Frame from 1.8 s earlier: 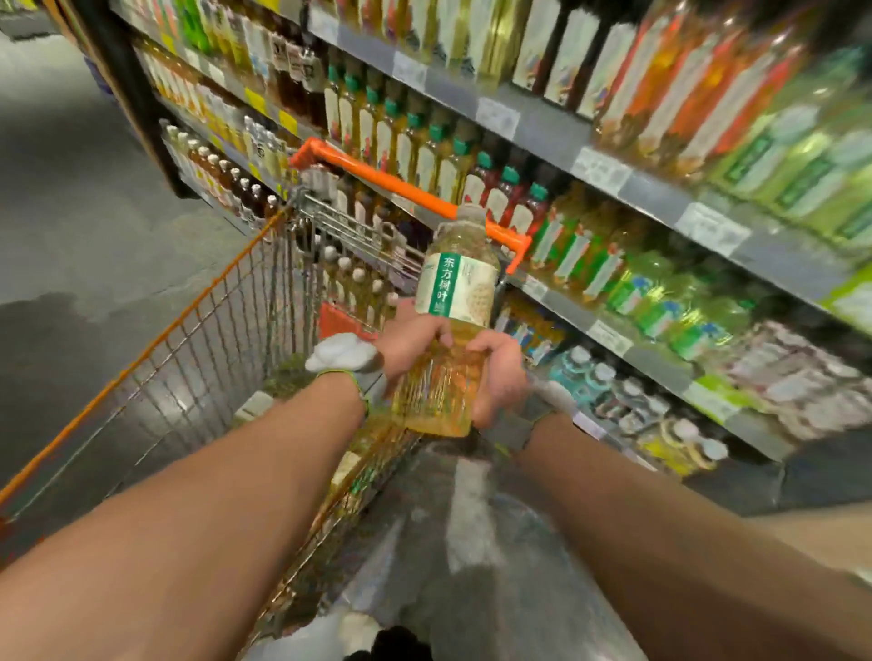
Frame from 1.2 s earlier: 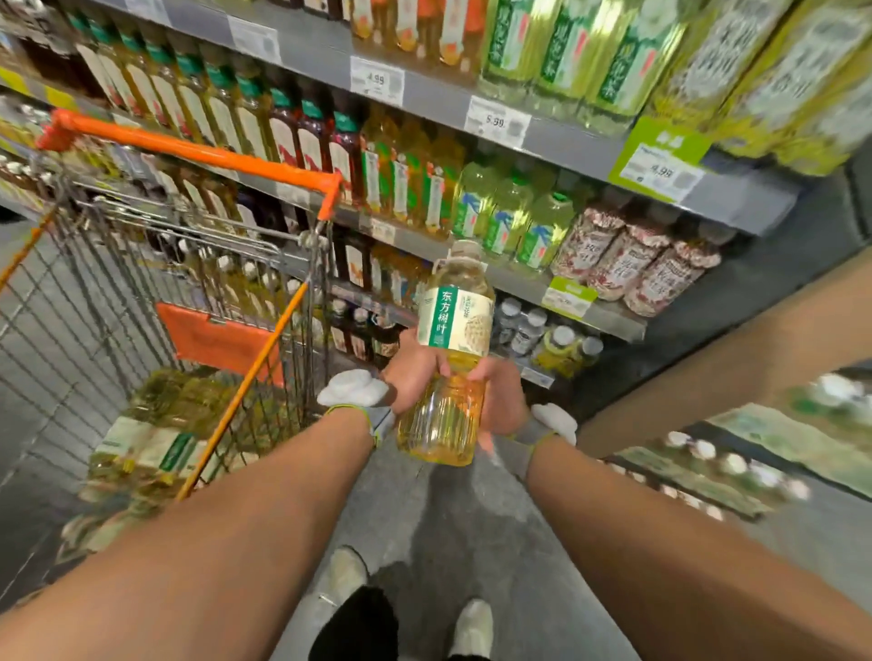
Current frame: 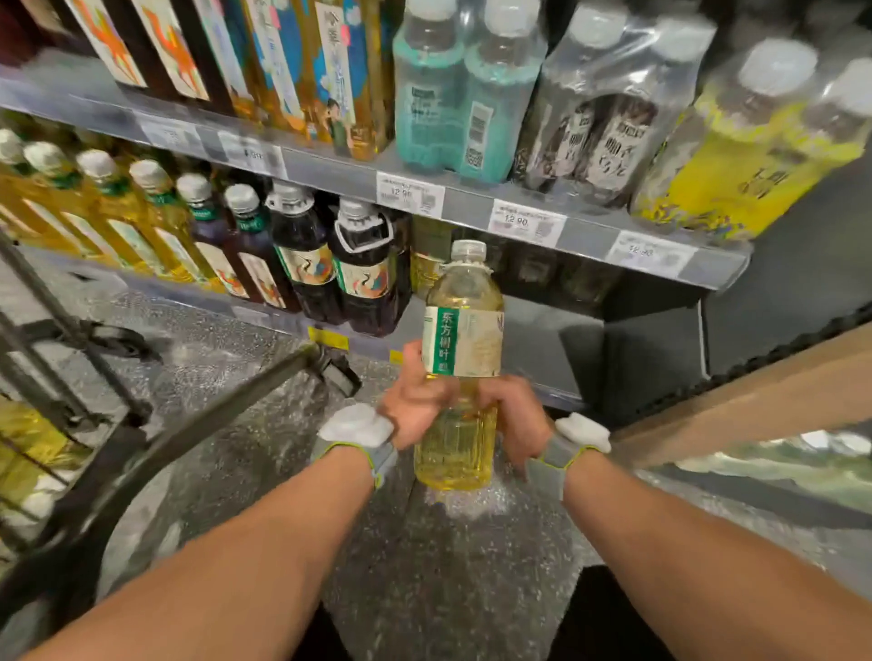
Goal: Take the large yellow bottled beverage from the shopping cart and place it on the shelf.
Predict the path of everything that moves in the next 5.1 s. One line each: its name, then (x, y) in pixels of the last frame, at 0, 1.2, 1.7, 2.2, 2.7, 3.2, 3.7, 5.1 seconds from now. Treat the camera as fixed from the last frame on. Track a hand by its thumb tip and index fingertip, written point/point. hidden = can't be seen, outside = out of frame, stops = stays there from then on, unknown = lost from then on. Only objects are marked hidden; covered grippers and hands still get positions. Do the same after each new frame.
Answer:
large yellow tea bottle with green and cream label: (461, 371) (463, 330) (462, 315) (484, 308) (484, 290) (488, 278) (487, 261) (480, 265)
left hand: (457, 388)/(439, 351) (448, 363)/(447, 308) (455, 352)/(448, 326) (470, 339)/(470, 280) (465, 322)/(464, 270) (459, 298)/(459, 292) (470, 306)/(462, 269) (437, 351)/(444, 336)
right hand: (470, 402)/(461, 404) (463, 369)/(460, 330) (472, 353)/(474, 298) (480, 337)/(488, 306) (470, 321)/(493, 282) (489, 302)/(496, 303) (473, 302)/(497, 274) (459, 362)/(453, 350)

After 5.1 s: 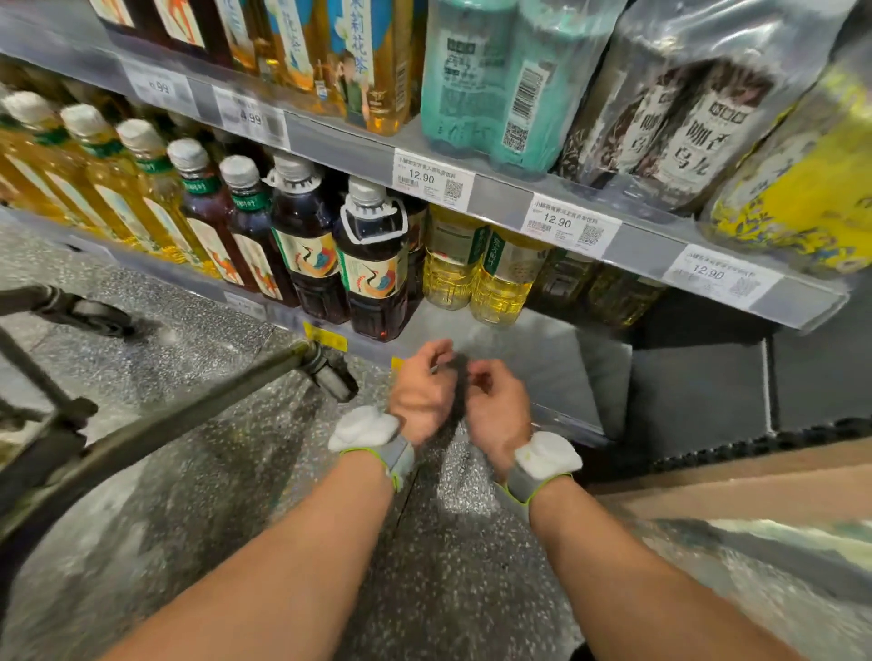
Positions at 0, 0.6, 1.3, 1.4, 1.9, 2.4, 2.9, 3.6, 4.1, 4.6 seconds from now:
left hand: (445, 370)/(455, 353) (312, 67)/outside unknown
right hand: (469, 386)/(464, 372) (515, 135)/(449, 79) unknown

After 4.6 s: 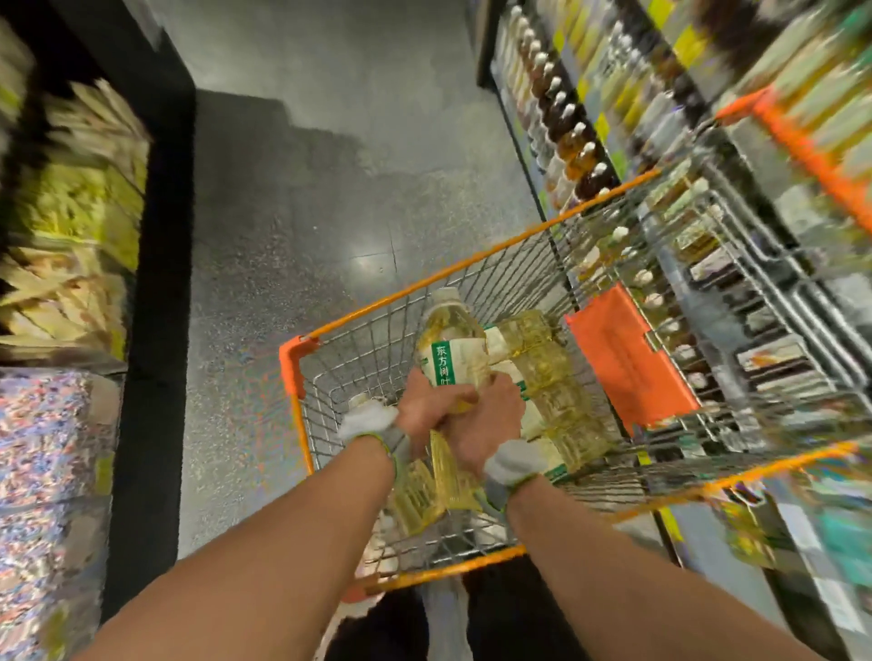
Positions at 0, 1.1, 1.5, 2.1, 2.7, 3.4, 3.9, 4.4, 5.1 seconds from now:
large yellow tea bottle with green and cream label: (456, 393) outside outside outside outside (728, 621) (742, 607) (748, 606) (780, 614)
right hand: (434, 418)/(476, 393) outside outside outside outside (713, 624)/(713, 607) (717, 606)/(736, 592) (722, 609)/(754, 589) (759, 609)/(795, 608)

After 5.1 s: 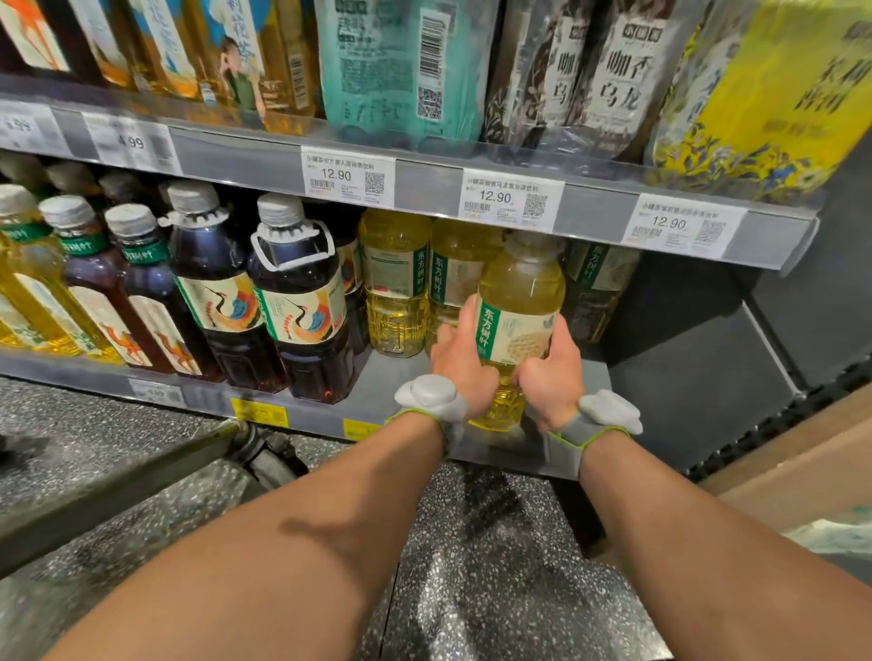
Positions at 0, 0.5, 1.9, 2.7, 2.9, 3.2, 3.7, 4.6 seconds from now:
large yellow tea bottle with green and cream label: (515, 331) (532, 309) (530, 298) stops
left hand: (483, 372)/(477, 293) (490, 337)/(493, 337) (386, 306)/(353, 275) (394, 310)/(374, 278) (391, 311)/(379, 282) (393, 309)/(370, 277) (402, 305)/(378, 258) (387, 307)/(346, 257)
right hand: (518, 371)/(522, 314) (531, 344)/(548, 327) (410, 296)/(420, 276) (419, 305)/(427, 284) (417, 308)/(433, 280) (423, 303)/(436, 276) (413, 307)/(434, 254) (410, 301)/(401, 278)

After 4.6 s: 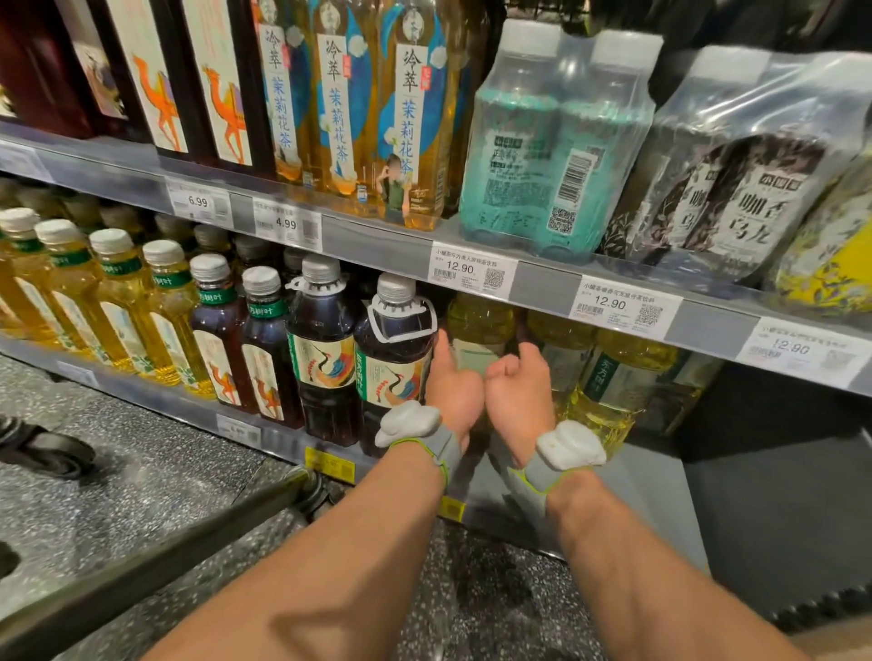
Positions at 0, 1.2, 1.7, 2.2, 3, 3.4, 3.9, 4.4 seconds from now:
large yellow tea bottle with green and cream label: (478, 352) (503, 381) (497, 380) (489, 364) (488, 351) stops
left hand: (474, 381)/(437, 327) (539, 381)/(465, 323) (487, 405)/(460, 372) (484, 390)/(458, 383) (494, 391)/(463, 363) (481, 395)/(456, 378) (512, 397)/(509, 393) (539, 398)/(515, 375)
right hand: (499, 379)/(492, 356) (527, 401)/(520, 382) (493, 408)/(519, 384) (491, 409)/(510, 384) (483, 404)/(504, 375) (483, 411)/(500, 378) (591, 407)/(611, 398) (577, 394)/(613, 413)

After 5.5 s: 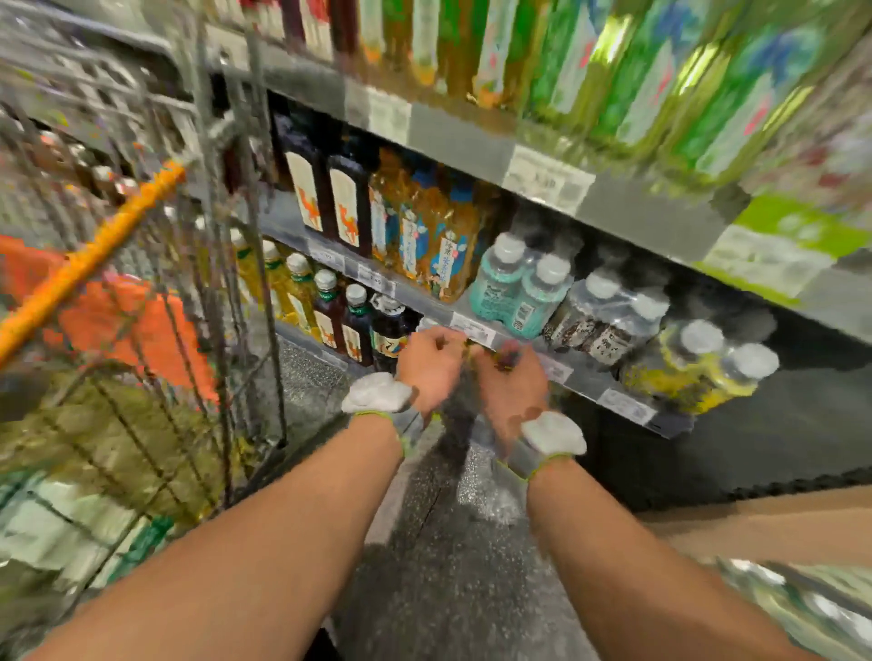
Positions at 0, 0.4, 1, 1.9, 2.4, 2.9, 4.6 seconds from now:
left hand: (461, 340)/(464, 351) (225, 130)/(251, 100) outside outside outside outside outside
right hand: (477, 348)/(493, 354) (279, 95)/(319, 97) outside outside outside outside outside

